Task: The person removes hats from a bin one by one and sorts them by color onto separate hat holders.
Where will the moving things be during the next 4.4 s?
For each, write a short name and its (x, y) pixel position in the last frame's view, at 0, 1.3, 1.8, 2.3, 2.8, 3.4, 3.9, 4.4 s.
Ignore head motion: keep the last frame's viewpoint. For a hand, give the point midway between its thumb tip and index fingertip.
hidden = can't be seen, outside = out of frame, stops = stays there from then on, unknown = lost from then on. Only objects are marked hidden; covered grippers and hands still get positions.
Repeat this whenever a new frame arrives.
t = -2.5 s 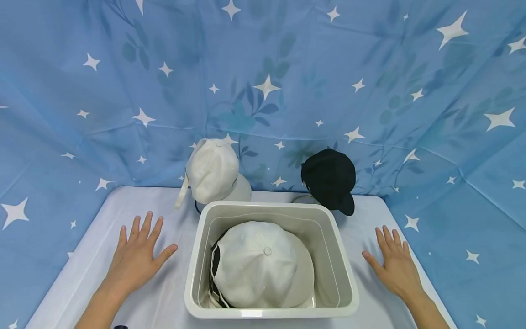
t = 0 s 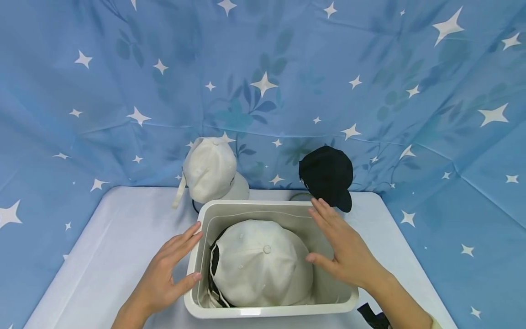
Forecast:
white baseball cap: (261, 263) (261, 263) (260, 262) (260, 262) (260, 261) (263, 258) (265, 256) (269, 254)
right hand: (313, 232) (280, 252) (281, 255) (283, 257) (286, 254) (290, 247) (291, 241) (296, 232)

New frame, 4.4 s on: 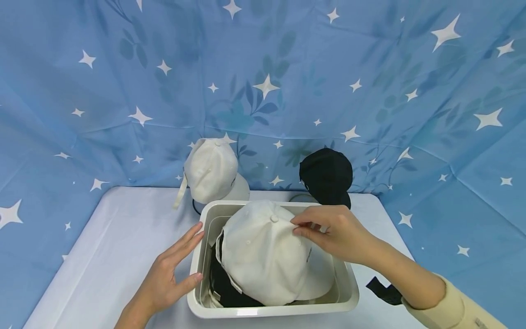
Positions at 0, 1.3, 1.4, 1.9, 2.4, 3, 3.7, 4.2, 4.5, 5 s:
white baseball cap: (272, 253) (275, 220) (274, 216) (269, 199) (260, 182) (245, 151) (226, 142) (219, 156) (218, 160) (216, 166)
right hand: (299, 232) (304, 191) (303, 187) (295, 167) (285, 151) (270, 116) (250, 111) (239, 128) (237, 133) (233, 140)

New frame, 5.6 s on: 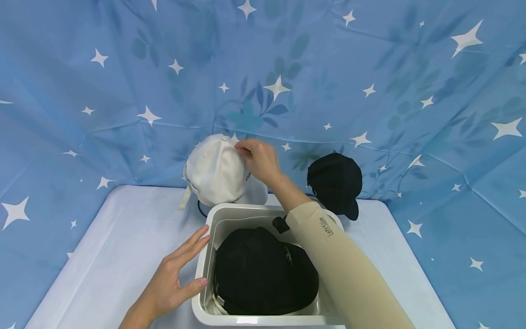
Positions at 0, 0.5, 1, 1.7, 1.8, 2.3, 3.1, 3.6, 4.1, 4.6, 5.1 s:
right hand: (241, 149) (241, 155) (248, 156) (262, 155) (265, 157) (276, 167) (278, 202) (282, 220) (280, 235) (276, 245) (273, 250)

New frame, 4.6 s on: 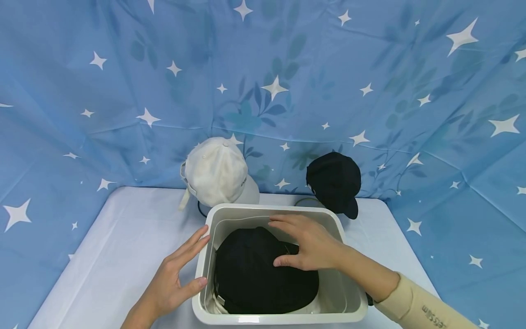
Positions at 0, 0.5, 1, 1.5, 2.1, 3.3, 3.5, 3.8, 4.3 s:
black baseball cap: (263, 271) (263, 271) (263, 271) (264, 272) (264, 272) (264, 267) (265, 265) (266, 264) (269, 260)
right hand: (275, 244) (272, 249) (271, 252) (271, 251) (274, 252) (282, 244) (284, 243) (286, 242) (291, 238)

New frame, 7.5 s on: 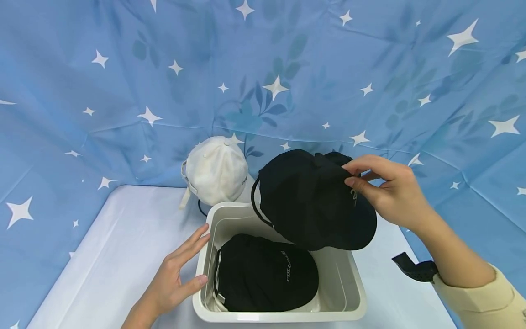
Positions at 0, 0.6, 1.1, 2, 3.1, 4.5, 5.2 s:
black baseball cap: (313, 200) (337, 176) (349, 165) (356, 167) (351, 173) (341, 182) (338, 183)
right hand: (352, 179) (381, 156) (389, 142) (391, 147) (381, 156) (372, 166) (370, 170)

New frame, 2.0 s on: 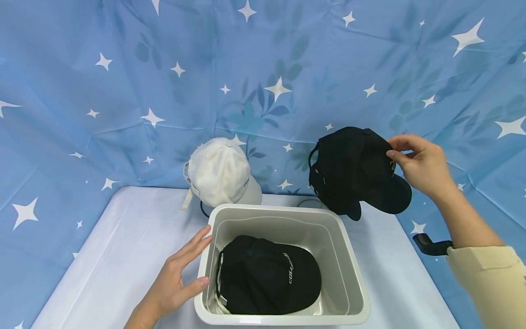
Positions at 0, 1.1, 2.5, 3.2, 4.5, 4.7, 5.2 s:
black baseball cap: (359, 168) (354, 175) (344, 183) (341, 184) stops
right hand: (394, 148) (384, 157) (375, 168) (373, 171) (378, 166) (378, 166) (370, 173)

